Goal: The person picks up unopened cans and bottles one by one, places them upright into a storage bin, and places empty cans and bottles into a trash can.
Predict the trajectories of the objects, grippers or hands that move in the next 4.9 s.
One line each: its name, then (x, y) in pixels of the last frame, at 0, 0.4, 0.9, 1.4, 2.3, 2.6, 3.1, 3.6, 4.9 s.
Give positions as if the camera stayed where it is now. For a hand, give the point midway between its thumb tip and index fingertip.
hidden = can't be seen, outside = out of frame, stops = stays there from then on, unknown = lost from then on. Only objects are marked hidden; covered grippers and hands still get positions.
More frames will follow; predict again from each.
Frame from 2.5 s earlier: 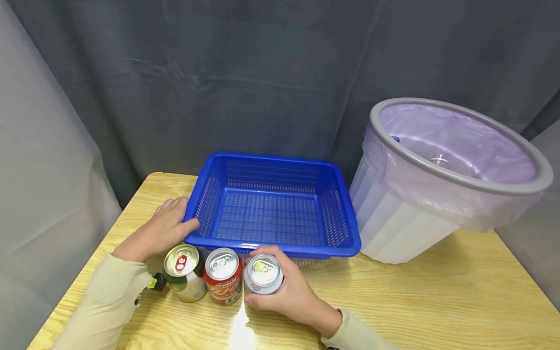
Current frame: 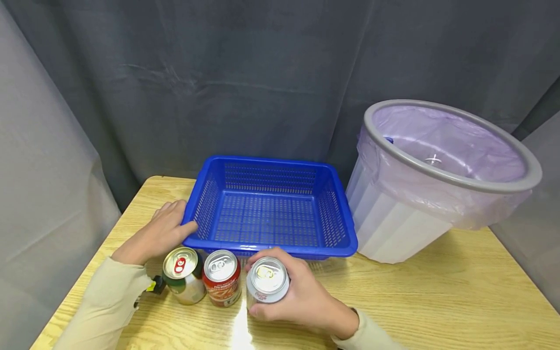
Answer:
silver soda can: (267, 282) (283, 272) (301, 252) (314, 226) (320, 209) (318, 210) (315, 218) (313, 219) (312, 224)
right hand: (261, 283) (276, 266) (295, 246) (310, 216) (315, 199) (314, 201) (311, 209) (312, 216) (308, 217)

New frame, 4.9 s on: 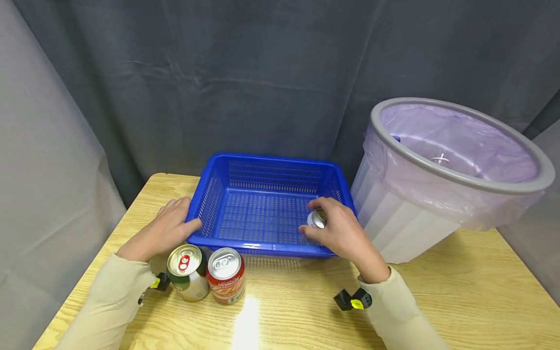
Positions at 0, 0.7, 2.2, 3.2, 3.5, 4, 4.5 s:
right hand: (312, 216) (311, 213) (266, 261) (238, 270) (234, 266) (225, 265) (220, 268)

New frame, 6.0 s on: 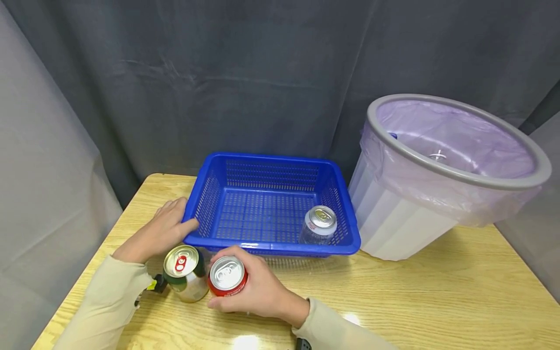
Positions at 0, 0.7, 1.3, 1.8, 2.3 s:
red cola can: (228, 280) (231, 280) (240, 277) (266, 249) (277, 223)
right hand: (221, 279) (224, 280) (231, 273) (256, 241) (268, 214)

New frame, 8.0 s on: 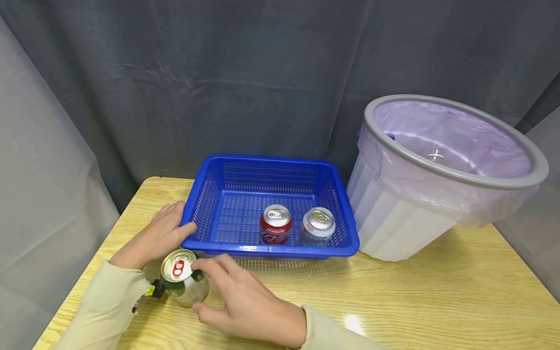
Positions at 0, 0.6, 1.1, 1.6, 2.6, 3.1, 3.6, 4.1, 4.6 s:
green and gold can with red tab: (185, 278) (185, 278) (185, 278) (184, 276) (184, 279) (186, 288) (193, 287) (213, 264) (231, 225)
right hand: (204, 282) (200, 274) (196, 271) (192, 269) (181, 276) (186, 284) (191, 287) (206, 263) (225, 220)

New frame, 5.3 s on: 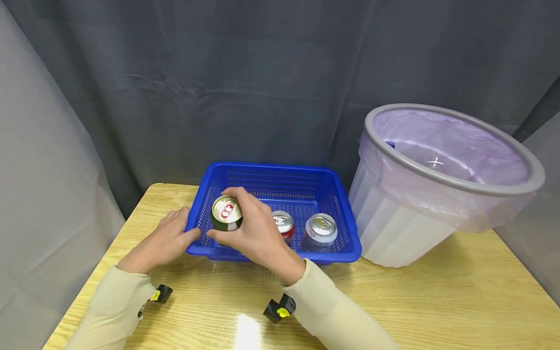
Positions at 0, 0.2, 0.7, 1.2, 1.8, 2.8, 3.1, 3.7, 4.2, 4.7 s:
right hand: (227, 213) (230, 216) (233, 222) (233, 223) (233, 223) (232, 223) (232, 223) (231, 223) (231, 220) (228, 219)

